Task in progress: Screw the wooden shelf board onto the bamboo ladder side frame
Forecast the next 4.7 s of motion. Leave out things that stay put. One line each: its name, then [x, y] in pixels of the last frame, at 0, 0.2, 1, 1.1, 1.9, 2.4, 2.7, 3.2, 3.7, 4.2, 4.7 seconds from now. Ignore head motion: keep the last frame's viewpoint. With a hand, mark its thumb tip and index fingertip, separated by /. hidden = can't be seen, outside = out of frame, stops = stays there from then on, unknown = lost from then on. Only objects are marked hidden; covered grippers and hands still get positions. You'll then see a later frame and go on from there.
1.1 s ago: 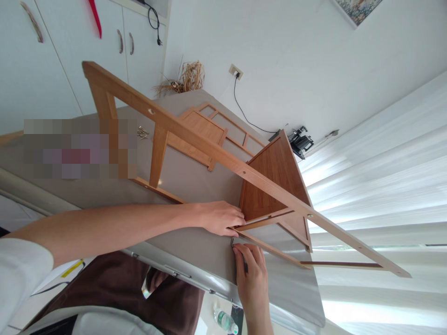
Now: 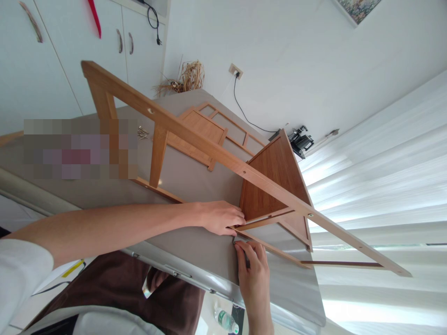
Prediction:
small metal hex key: [234, 240] [235, 240] [236, 239] [236, 239] [234, 240] [235, 239] [236, 239] [238, 241] [245, 243] [242, 245] [240, 241]
right hand: [241, 248]/[236, 246] [242, 248]/[237, 245] [242, 250]/[237, 246] [242, 250]/[237, 245] [240, 248]/[238, 248] [242, 247]/[238, 248] [244, 246]/[240, 249] [245, 246]/[238, 245] [253, 250]/[246, 251] [248, 253]/[245, 254] [246, 249]/[239, 249]

